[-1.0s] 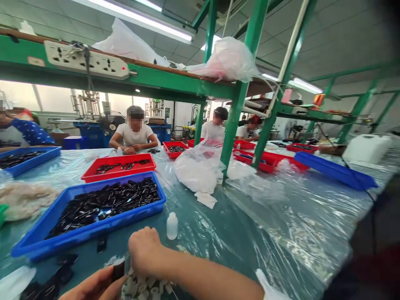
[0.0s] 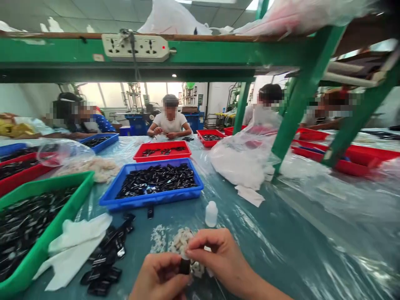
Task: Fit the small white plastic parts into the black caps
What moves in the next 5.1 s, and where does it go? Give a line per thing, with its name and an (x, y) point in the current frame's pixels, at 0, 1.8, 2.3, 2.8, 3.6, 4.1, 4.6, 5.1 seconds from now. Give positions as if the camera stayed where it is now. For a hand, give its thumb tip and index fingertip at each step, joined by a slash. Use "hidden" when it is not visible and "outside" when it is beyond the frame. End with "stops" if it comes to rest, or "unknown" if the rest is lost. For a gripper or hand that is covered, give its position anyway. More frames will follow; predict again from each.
right hand: (186, 252)/(187, 257) (186, 265)/(188, 260) (183, 270)/(186, 257) (187, 262)/(179, 260) (186, 259)/(177, 265) (187, 259)/(177, 265) (186, 257)/(183, 255) (188, 259)/(180, 261)

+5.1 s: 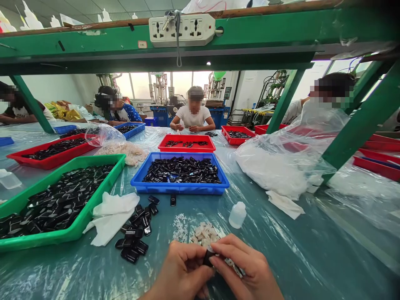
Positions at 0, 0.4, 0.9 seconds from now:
small white plastic insert: (212, 250) (211, 245) (209, 239)
left hand: (218, 270)/(217, 276) (218, 270)/(217, 279) (213, 275)/(222, 263)
right hand: (216, 254)/(207, 254) (217, 257)/(208, 261) (219, 258)/(207, 234)

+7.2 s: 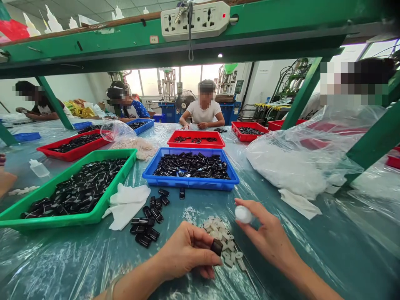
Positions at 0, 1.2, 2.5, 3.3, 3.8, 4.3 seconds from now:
small translucent squeeze bottle: (244, 215) (234, 239) (236, 243) stops
black plastic cap: (217, 247) (221, 258) (221, 261) (223, 263) stops
left hand: (225, 261)/(222, 260) (228, 273)/(225, 277) (226, 275)/(224, 280) (228, 278)/(225, 282) (227, 276)/(226, 280) (229, 278)/(226, 282)
right hand: (241, 216)/(234, 202) (245, 228)/(223, 225) (244, 239)/(225, 230) (244, 228)/(225, 230) (248, 229)/(227, 231) (245, 238)/(225, 230)

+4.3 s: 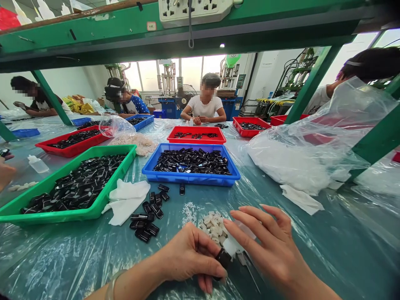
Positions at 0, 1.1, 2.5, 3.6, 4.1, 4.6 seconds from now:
small translucent squeeze bottle: (238, 238) (239, 241) (239, 241) (245, 212) (250, 207) (250, 208)
black plastic cap: (224, 259) (223, 258) (222, 258) (209, 226) (194, 206) (203, 218)
left hand: (230, 274)/(226, 277) (227, 274)/(224, 276) (227, 276)/(226, 276) (218, 242)/(217, 234) (200, 214)/(201, 209) (210, 225)/(212, 219)
right hand: (247, 234)/(226, 225) (251, 232)/(229, 229) (249, 235)/(229, 228) (241, 212)/(237, 201) (241, 208)/(244, 197) (245, 234)/(242, 250)

